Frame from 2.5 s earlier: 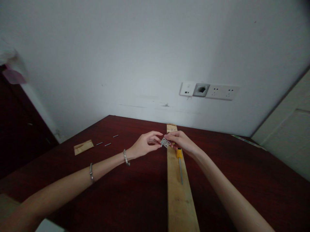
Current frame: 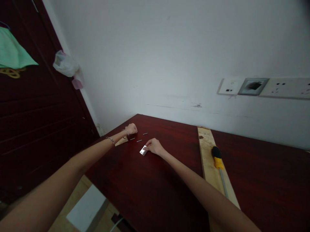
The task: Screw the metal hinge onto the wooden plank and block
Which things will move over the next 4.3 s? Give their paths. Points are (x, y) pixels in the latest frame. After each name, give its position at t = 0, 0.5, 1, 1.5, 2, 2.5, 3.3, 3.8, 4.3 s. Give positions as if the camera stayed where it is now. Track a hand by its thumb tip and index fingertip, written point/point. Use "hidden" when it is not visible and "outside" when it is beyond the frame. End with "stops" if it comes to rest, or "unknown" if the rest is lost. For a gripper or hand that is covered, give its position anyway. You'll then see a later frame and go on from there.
long wooden plank: (213, 173) (213, 173) (213, 173) (213, 173) (226, 190) (223, 188) (169, 119) (141, 116) (139, 120)
yellow and black screwdriver: (219, 166) (219, 166) (219, 166) (218, 163) (243, 168) outside (239, 169) (183, 148) (167, 145)
right hand: (143, 149)/(145, 148) (143, 150)/(146, 149) (146, 144)/(148, 145) (208, 151)/(212, 144) (231, 154)/(228, 153) (288, 171)/(280, 163) (227, 154)/(224, 151) (178, 140)/(177, 140) (162, 138)/(165, 139)

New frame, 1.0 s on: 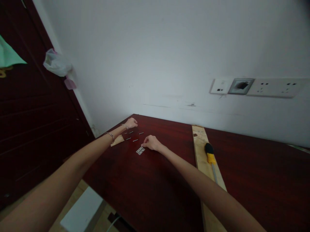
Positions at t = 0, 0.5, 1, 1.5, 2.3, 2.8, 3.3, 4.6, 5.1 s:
long wooden plank: (206, 169) (206, 169) (217, 182) (214, 181) (164, 118) (137, 116) (135, 120) (132, 123) (129, 124)
yellow and black screwdriver: (212, 160) (210, 159) (232, 161) (289, 184) (229, 163) (178, 146) (163, 143) (151, 137) (151, 136)
right hand: (143, 144)/(145, 144) (202, 148)/(205, 141) (222, 149)/(220, 149) (271, 163)/(265, 156) (219, 150)/(216, 148) (173, 138)/(173, 139) (158, 137)/(161, 138) (149, 132)/(154, 129) (174, 136)/(177, 132)

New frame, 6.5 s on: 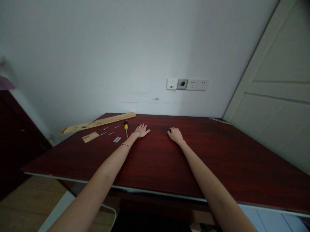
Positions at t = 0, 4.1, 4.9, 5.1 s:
long wooden plank: (101, 122) (155, 117) (167, 140) (165, 140)

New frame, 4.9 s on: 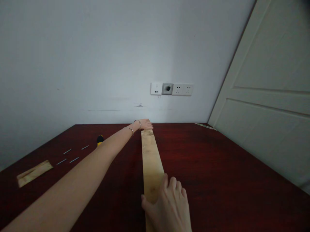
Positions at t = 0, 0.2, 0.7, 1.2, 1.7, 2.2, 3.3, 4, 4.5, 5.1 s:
small wooden block: (35, 173) (35, 173) (35, 173) (35, 173) (35, 173) (35, 173) (37, 176) (38, 163) (108, 138) (127, 149)
left hand: (147, 128)/(151, 130) (145, 129)/(149, 132) (146, 130)/(150, 132) (146, 130)/(151, 132) (130, 123)/(137, 119) (65, 144)/(68, 135) (28, 194)/(30, 178) (32, 179)/(33, 170) (102, 147)/(105, 138) (120, 156)/(123, 147)
right hand: (149, 196)/(162, 183) (145, 196)/(160, 179) (145, 193)/(159, 176) (142, 192)/(158, 176) (149, 157)/(149, 146) (105, 148)/(100, 138) (49, 175)/(43, 161) (52, 165)/(48, 150) (115, 143)/(113, 124) (137, 154)/(137, 130)

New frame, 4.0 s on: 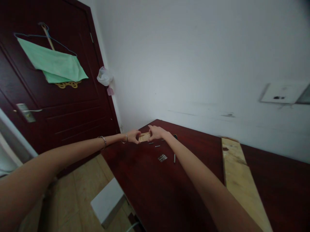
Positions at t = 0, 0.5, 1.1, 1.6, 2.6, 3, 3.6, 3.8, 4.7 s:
long wooden plank: (239, 180) (239, 180) (239, 180) (245, 211) (248, 211) (247, 207) stops
small wooden block: (144, 137) (189, 139) (206, 160) (205, 166) (209, 167) stops
left hand: (140, 144)/(140, 139) (179, 144)/(182, 137) (194, 162)/(199, 154) (194, 168)/(199, 159) (198, 171)/(204, 160) (198, 172)/(204, 159) (170, 153)/(175, 150) (156, 157)/(163, 154) (158, 159)/(163, 158)
right hand: (148, 141)/(147, 130) (194, 147)/(194, 127) (222, 175)/(224, 144) (239, 192)/(235, 159) (238, 192)/(238, 158) (238, 193)/(238, 159) (212, 170)/(210, 145) (197, 172)/(194, 149) (201, 173)/(198, 153)

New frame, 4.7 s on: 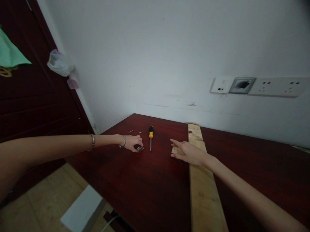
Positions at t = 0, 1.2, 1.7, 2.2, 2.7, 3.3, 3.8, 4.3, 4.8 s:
metal hinge: (140, 149) (184, 121) (195, 126) (192, 127) (193, 128) (194, 130) stops
left hand: (135, 152)/(140, 150) (179, 125)/(183, 118) (191, 129)/(194, 122) (190, 131)/(194, 125) (190, 133)/(192, 126) (192, 134)/(194, 126) (194, 137)/(198, 128) (195, 137)/(199, 129) (194, 137)/(196, 128)
right hand: (171, 155)/(169, 139) (193, 125)/(192, 124) (197, 125)/(195, 125) (193, 129)/(192, 126) (193, 130)/(192, 127) (195, 129)/(193, 128) (195, 130)/(193, 130) stops

